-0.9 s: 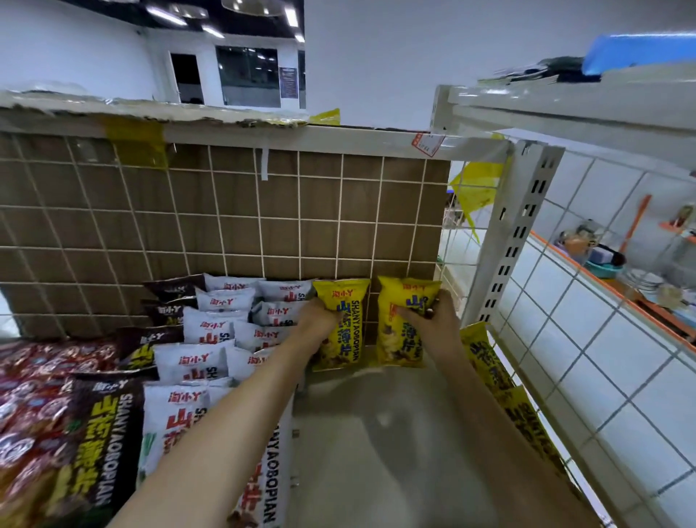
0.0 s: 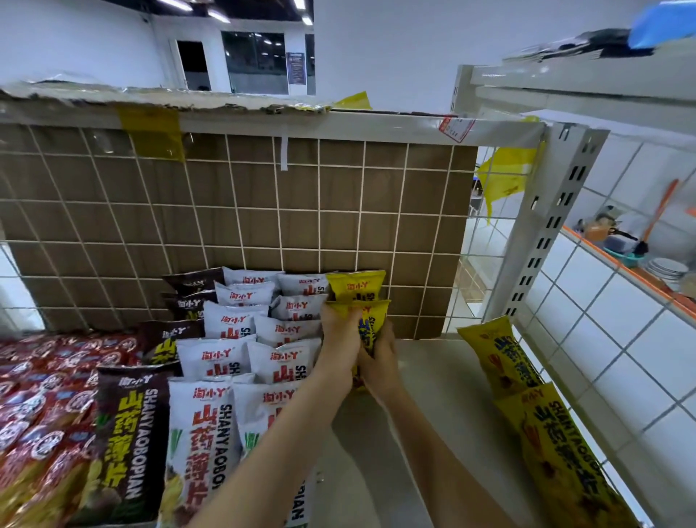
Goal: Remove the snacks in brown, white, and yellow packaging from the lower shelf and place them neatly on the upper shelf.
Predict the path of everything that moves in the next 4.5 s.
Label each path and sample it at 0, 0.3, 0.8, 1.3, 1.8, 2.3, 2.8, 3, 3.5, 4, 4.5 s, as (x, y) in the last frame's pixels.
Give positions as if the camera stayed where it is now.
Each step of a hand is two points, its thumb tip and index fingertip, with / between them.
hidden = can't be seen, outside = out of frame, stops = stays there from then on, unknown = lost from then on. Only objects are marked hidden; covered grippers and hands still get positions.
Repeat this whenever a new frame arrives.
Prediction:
yellow snack bag: (364, 330) (360, 318) (359, 317) (344, 347) stops
yellow snack bag: (501, 357) (501, 357) (501, 357) (501, 357) (501, 357) (506, 350) (496, 351) (475, 346) (363, 368) (364, 345) (353, 347)
yellow snack bag: (561, 455) (561, 455) (561, 455) (561, 455) (561, 455) (550, 447) (524, 458) (516, 458) (415, 412) (368, 416) (342, 404)
left hand: (358, 307)/(349, 296) (359, 311)/(323, 295) (357, 312)/(323, 294) (421, 427)/(411, 378) (494, 376)/(475, 379) (523, 357)/(510, 371) (504, 366)/(492, 359) (479, 360)/(468, 346) (364, 372)/(369, 360) (342, 328)/(351, 325) (315, 494)/(299, 411)
right hand: (344, 334)/(360, 321) (362, 316)/(356, 311) (351, 329)/(354, 323) (431, 413)/(453, 384) (568, 460)/(590, 439) (536, 460)/(589, 460) (508, 476)/(559, 461) (490, 470)/(523, 459) (389, 425)/(410, 396) (341, 426)/(370, 389) (312, 408)/(349, 356)

